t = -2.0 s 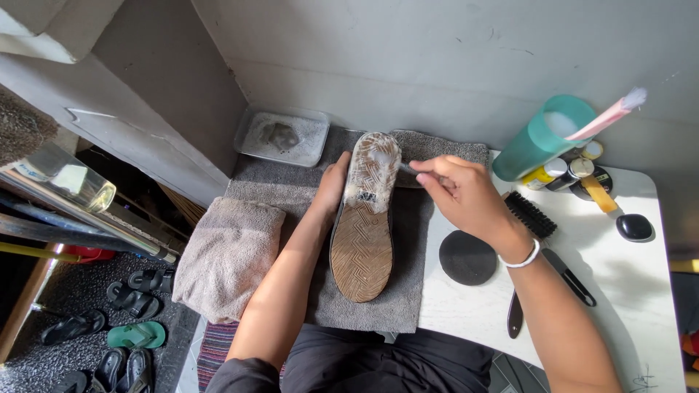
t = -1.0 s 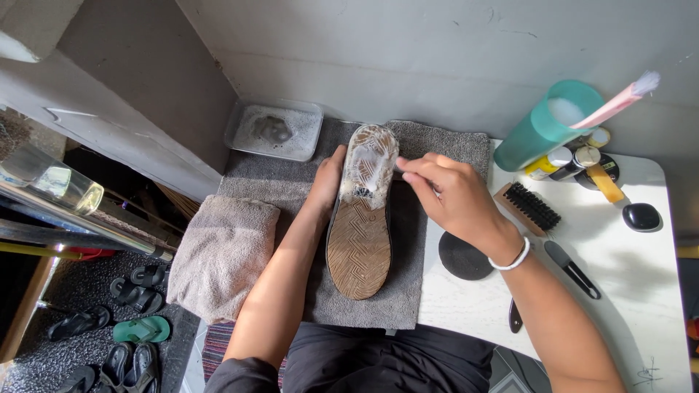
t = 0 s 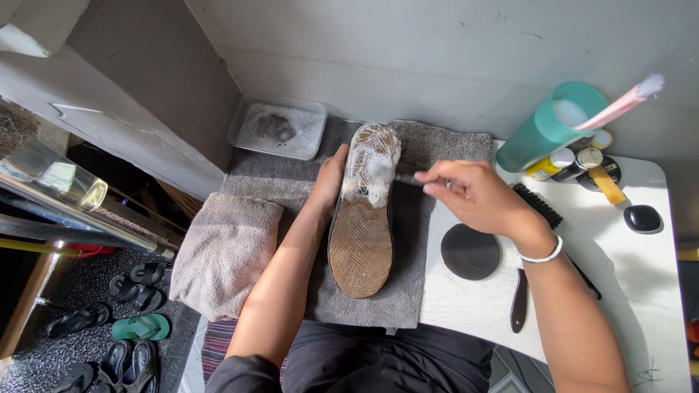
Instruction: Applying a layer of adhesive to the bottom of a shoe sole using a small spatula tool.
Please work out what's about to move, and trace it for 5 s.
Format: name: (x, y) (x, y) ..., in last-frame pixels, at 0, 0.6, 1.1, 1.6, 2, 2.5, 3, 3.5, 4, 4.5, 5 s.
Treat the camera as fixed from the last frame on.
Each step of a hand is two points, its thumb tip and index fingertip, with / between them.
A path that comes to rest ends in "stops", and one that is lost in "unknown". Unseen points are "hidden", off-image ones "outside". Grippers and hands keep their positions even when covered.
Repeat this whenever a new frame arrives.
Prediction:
small gray toothbrush: (411, 179) (419, 163) (410, 186) (408, 178) (412, 178) (414, 201) (422, 172) (414, 182) (407, 182) (398, 189) (401, 172)
right hand: (430, 186)/(422, 185) (440, 172)/(434, 172) (430, 190)/(425, 192) (425, 182)/(419, 184) (433, 185)/(427, 185) (440, 204)/(434, 206) (444, 181)/(439, 178) (438, 190)/(432, 190) (429, 189)/(422, 188) (412, 189)/(405, 193) (414, 178)/(406, 177)

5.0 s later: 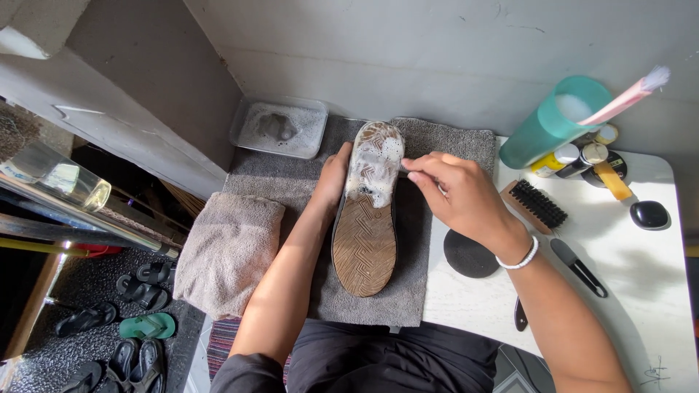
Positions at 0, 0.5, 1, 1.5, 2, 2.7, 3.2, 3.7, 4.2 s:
small gray toothbrush: (400, 167) (394, 183) (398, 169) (413, 147) (408, 161) (402, 146) (403, 151) (393, 178) (406, 161)
right hand: (414, 174)/(405, 173) (408, 183)/(400, 189) (412, 174)/(404, 173) (426, 155)/(422, 153) (426, 168)/(420, 166) (415, 153)/(405, 150) (416, 155)/(406, 154) (412, 183)/(405, 184) (422, 168)/(416, 164)

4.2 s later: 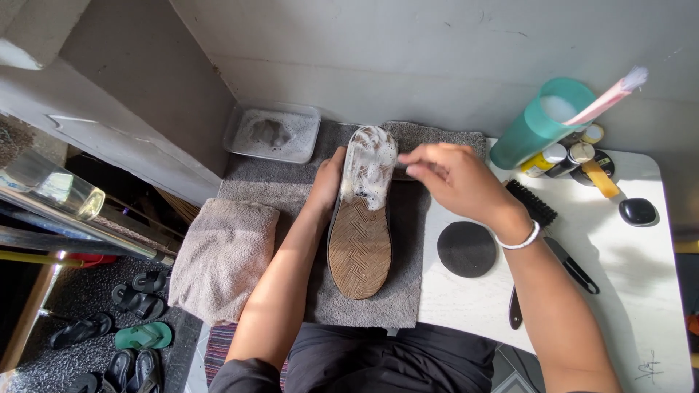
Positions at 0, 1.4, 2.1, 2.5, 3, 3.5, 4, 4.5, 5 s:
small gray toothbrush: (396, 163) (406, 150) (388, 171) (393, 158) (391, 165) (392, 169) (407, 153) (401, 178) (408, 170)
right hand: (412, 170)/(406, 166) (421, 158)/(416, 156) (406, 179)/(397, 178) (405, 163)/(397, 162) (405, 171)/(398, 169) (409, 176)/(403, 172) (420, 159)/(417, 156) (422, 184)/(418, 183) (424, 177)/(419, 172)

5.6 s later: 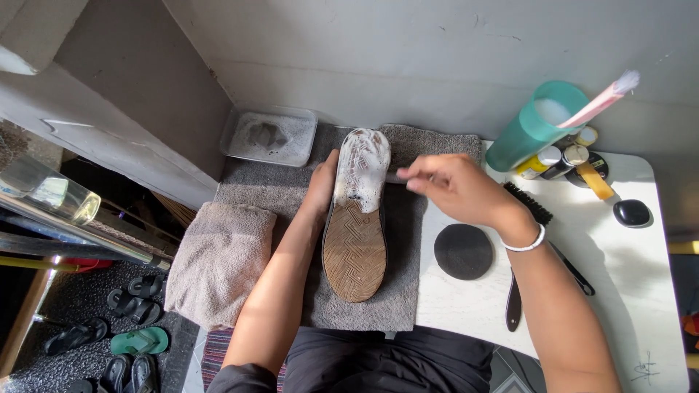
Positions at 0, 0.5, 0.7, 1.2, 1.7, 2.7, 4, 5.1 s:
small gray toothbrush: (395, 178) (392, 173) (396, 161) (386, 182) (389, 168) (384, 170) (381, 195) (405, 158)
left hand: (346, 143)/(342, 159) (351, 143)/(343, 158) (346, 145)/(341, 160) (352, 140)/(347, 157) (347, 145)/(345, 160) (348, 145)/(348, 160) (347, 151)/(355, 166) (349, 145)/(342, 159)
right hand: (410, 183)/(403, 183) (408, 179)/(399, 178) (410, 168)/(402, 164) (404, 190)/(397, 190) (404, 174)/(398, 170) (395, 174)/(390, 175) (397, 197)/(391, 204) (422, 166)/(416, 163)

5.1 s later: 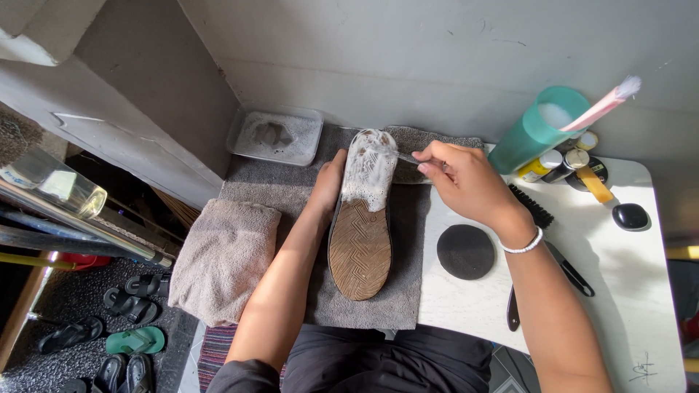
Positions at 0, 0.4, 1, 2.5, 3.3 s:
small gray toothbrush: (410, 158) (404, 162) (404, 151) (393, 170) (408, 153)
left hand: (354, 144)/(346, 159) (354, 144)/(345, 159) (358, 144)/(351, 159) (351, 147)/(348, 162) (347, 153)/(359, 165)
right hand: (426, 166)/(420, 163) (423, 173)/(416, 168) (415, 156)/(410, 153) (407, 175)/(399, 173) (423, 164)/(420, 163)

